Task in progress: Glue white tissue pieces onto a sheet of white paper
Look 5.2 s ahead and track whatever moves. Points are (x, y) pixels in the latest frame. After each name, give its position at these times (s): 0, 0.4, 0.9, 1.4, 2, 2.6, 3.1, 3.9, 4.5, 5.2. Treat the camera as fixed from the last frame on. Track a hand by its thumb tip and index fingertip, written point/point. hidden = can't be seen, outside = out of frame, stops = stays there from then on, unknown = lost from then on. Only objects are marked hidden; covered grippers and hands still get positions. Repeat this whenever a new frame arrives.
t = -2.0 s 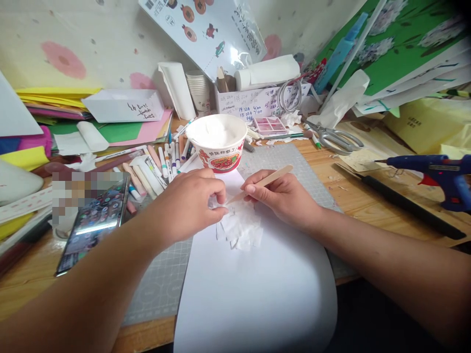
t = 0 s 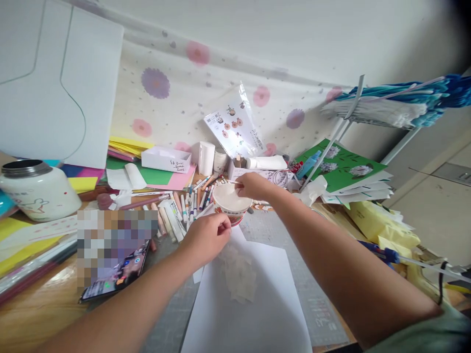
wooden craft stick: (235, 183) (266, 216) (271, 256) (267, 240) (289, 250) (267, 262) (274, 244) (285, 258) (283, 254) (292, 258)
small white tissue piece: hidden (261, 235) (265, 268) (254, 260) (257, 265) hidden hidden hidden hidden hidden
left hand: (225, 230)/(228, 235) (232, 236)/(234, 238) (237, 244)/(239, 247) (248, 259)/(245, 251) (235, 257)/(231, 261) (234, 250)/(230, 255) (234, 258)/(232, 257) (239, 243)/(238, 249) (241, 247)/(240, 251) (239, 263)/(234, 266)
right hand: (235, 195)/(238, 193) (264, 237)/(262, 234) (273, 277)/(257, 262) (255, 262)/(256, 261) (272, 246)/(266, 257) (252, 263)/(250, 264) (260, 244)/(263, 248) (290, 272)/(282, 274) (287, 267)/(281, 271) (272, 253)/(264, 252)

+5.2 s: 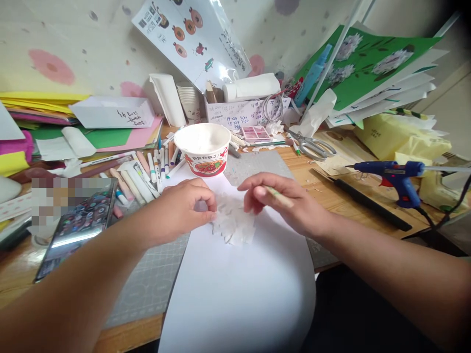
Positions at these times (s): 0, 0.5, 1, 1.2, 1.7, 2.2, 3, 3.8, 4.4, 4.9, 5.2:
wooden craft stick: (277, 195) (282, 237) (275, 249) (271, 245) (249, 224) (230, 178) (260, 195) (260, 185) hidden hidden hidden
left hand: (216, 213)/(213, 217) (220, 217)/(211, 221) (221, 209)/(212, 214) (222, 205)/(210, 212) (215, 199)/(210, 206) (217, 214)/(212, 205) (212, 204)/(211, 206) (212, 203)/(211, 206) (201, 194)/(203, 198) (199, 188)/(204, 189) (197, 186)/(205, 182)
right hand: (250, 195)/(241, 196) (252, 238)/(242, 237) (245, 236)/(235, 231) (245, 231)/(234, 229) (232, 218)/(228, 220) (226, 185)/(228, 198) (248, 198)/(247, 208) (249, 186)/(248, 195) (206, 143)/(204, 141) (200, 151)/(200, 145) (194, 157)/(197, 153)

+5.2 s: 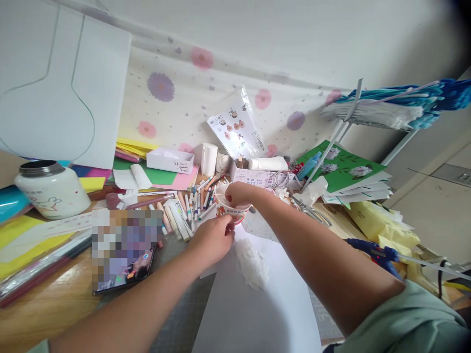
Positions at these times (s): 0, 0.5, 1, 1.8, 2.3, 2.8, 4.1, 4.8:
wooden craft stick: hidden (277, 187) (293, 219) (291, 225) (273, 239) (283, 238) (266, 280) (280, 275)
bunch of white tissue scraps: hidden (268, 208) (273, 222) stops
small white tissue piece: hidden hidden hidden (282, 240) (257, 254) (258, 254) hidden hidden
left hand: (228, 231)/(234, 229) (230, 234)/(233, 236) (236, 236)/(233, 239) (241, 238)/(238, 238) (253, 261)/(246, 266) (246, 264)/(240, 270) (233, 254)/(232, 256) (235, 255)/(234, 258)
right hand: (226, 207)/(227, 203) (276, 207)/(279, 206) (296, 238)/(283, 228) (285, 236)/(283, 237) (264, 262)/(265, 264) (276, 248)/(274, 257) (261, 277)/(248, 267) (266, 271)/(256, 266)

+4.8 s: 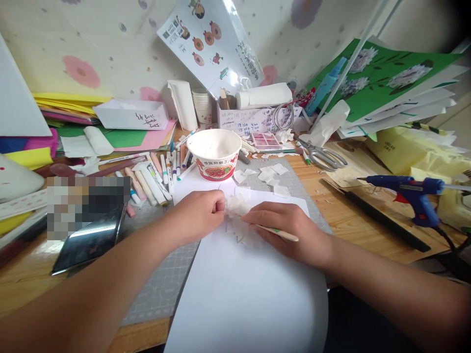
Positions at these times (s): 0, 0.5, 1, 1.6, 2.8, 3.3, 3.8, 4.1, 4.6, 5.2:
wooden craft stick: (274, 231) (295, 230) (303, 222) (283, 239) (292, 255) (276, 240) (275, 216) (285, 209) (287, 238) (261, 235)
left hand: (221, 214)/(219, 218) (220, 217)/(221, 221) (222, 215)/(223, 219) (239, 234)/(240, 231) (239, 215)/(233, 222) (238, 215)/(234, 218) (232, 217)/(229, 219) (233, 219)/(229, 221) (229, 230)/(226, 233) (229, 237)/(223, 243)
right hand: (255, 228)/(243, 225) (260, 225)/(246, 224) (285, 222)/(270, 221) (270, 234)/(265, 237) (274, 252)/(255, 239) (263, 237)/(248, 229) (259, 216)/(247, 220) (265, 215)/(254, 217) (273, 235)/(263, 238) (247, 226)/(250, 237)

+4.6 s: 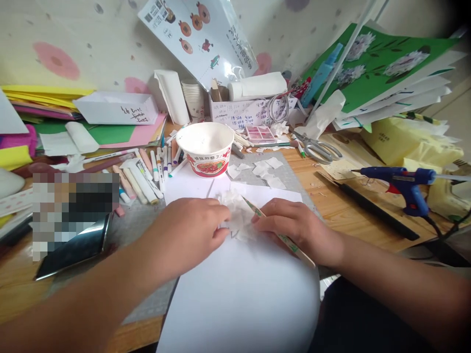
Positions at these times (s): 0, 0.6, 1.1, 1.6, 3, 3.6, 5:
wooden craft stick: (280, 233) (254, 231) (267, 230) (259, 234) (298, 201) (252, 193) (304, 217)
large white paper sheet with glued tissue: (243, 273) (243, 273) (243, 273) (243, 273) (255, 261) (250, 246) (262, 308)
small white tissue piece: hidden hidden hidden hidden hidden (234, 183) (257, 230)
left hand: (222, 227)/(219, 230) (222, 234)/(216, 240) (231, 239)/(227, 237) (229, 237)/(226, 237) (276, 313)/(294, 289) (262, 273)/(270, 264) (247, 227)/(261, 226)
right hand: (265, 231)/(256, 234) (240, 222)/(243, 233) (251, 230)/(254, 235) (249, 230)/(251, 242) (278, 201)/(273, 196) (244, 194)/(243, 198) (266, 242)/(269, 219)

